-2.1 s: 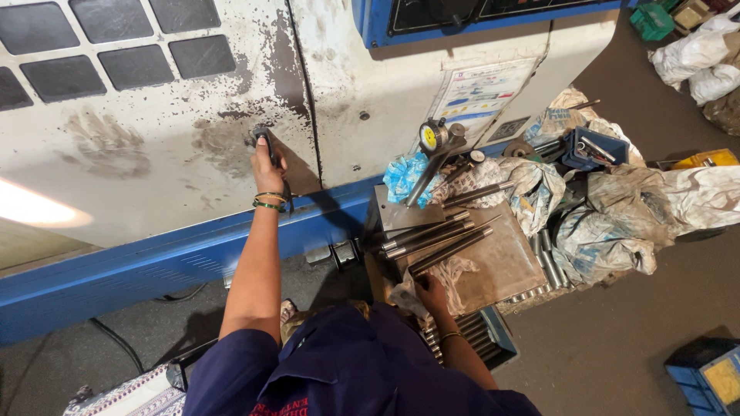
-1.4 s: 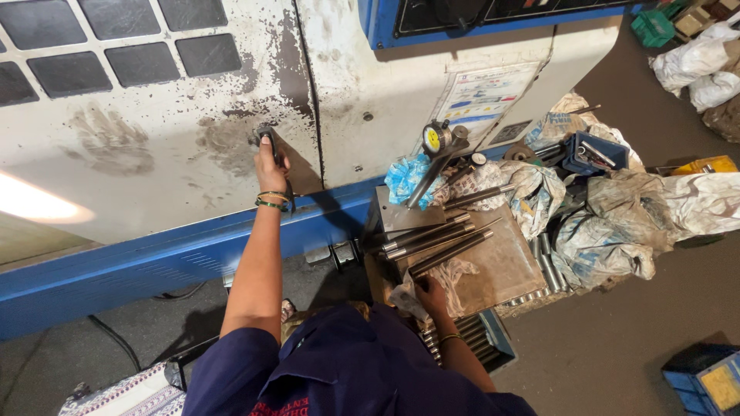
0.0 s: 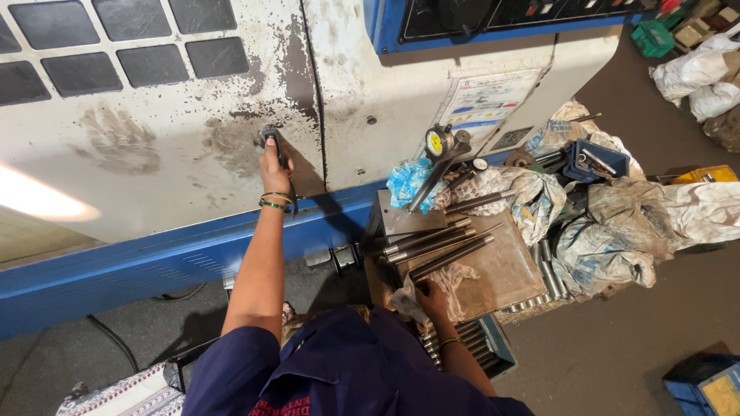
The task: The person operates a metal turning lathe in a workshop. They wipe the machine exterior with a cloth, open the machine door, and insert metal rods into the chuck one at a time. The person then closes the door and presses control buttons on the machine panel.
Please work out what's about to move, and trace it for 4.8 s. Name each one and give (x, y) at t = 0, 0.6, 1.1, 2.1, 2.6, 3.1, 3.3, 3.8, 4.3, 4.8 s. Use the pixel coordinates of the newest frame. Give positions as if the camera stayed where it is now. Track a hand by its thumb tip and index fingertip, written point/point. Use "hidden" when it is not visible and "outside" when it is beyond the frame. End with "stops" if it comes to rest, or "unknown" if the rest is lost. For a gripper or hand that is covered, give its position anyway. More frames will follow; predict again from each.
white sliding lathe door with grid window: (175, 112) (173, 113) (171, 114) (177, 111) (178, 112) (176, 112) (178, 113) (178, 111) (192, 143) (179, 137)

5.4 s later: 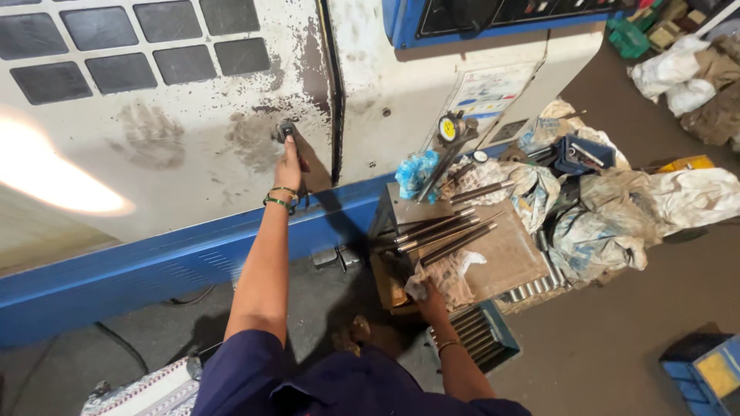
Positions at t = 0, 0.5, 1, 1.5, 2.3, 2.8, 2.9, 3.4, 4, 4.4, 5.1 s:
white sliding lathe door with grid window: (188, 110) (189, 107) (190, 109) (184, 112) (177, 110) (158, 122) (156, 131) (156, 127) (142, 122) (146, 125) (161, 110)
steel rod with machined ends: hidden hidden hidden hidden hidden hidden hidden hidden (344, 51) (364, 50) (418, 42)
stained white rag: (444, 278) (447, 274) (447, 272) (446, 271) (455, 264) (484, 253) (485, 250) hidden hidden hidden (552, 182)
left hand: (289, 122)/(312, 161) (284, 124)/(307, 155) (277, 128)/(292, 157) (279, 137)/(286, 156) (270, 139)/(280, 154) (257, 144)/(271, 157) (255, 146)/(267, 159) (251, 157)/(268, 169) (243, 197)/(258, 190) (247, 205)/(267, 206) (234, 218)/(256, 219)
right hand: (409, 286)/(415, 263) (413, 297)/(415, 267) (413, 294)/(416, 269) (410, 301)/(416, 274) (423, 296)/(422, 271) (438, 281)/(437, 260) (443, 273)/(440, 256) (409, 208)/(407, 203) (346, 37)/(342, 44) (374, 36)/(365, 41) (437, 25)/(439, 27)

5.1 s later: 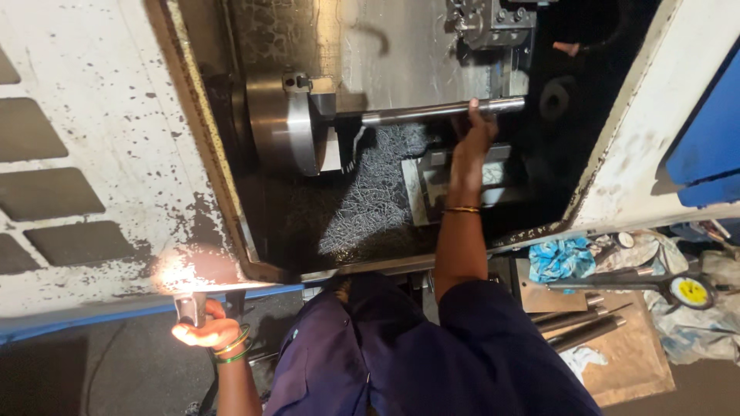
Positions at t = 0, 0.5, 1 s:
steel rod with machined ends: (444, 111) (482, 117) (468, 125)
left hand: (165, 326)/(200, 316) (181, 303)/(172, 333) (180, 297)/(172, 328)
right hand: (473, 95)/(476, 96) (465, 109)/(482, 110) (454, 122)/(471, 119)

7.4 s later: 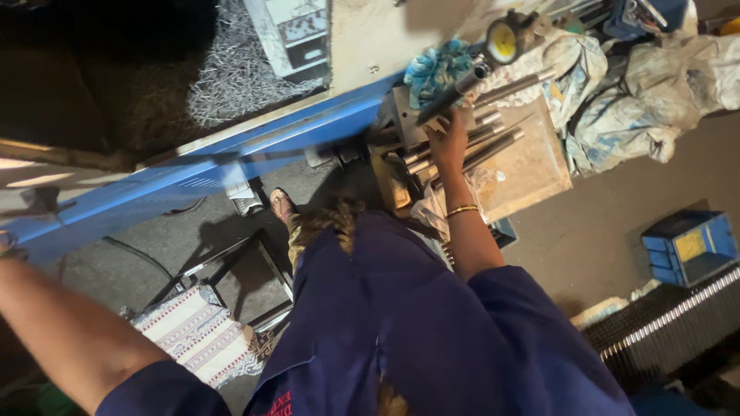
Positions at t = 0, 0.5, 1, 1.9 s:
dark steel rod with shiny tip: (482, 156) (480, 157) (488, 157) (321, 162)
right hand: (426, 123)/(446, 102) (482, 137)/(499, 144) (493, 132)/(496, 139) (327, 176)/(339, 158)

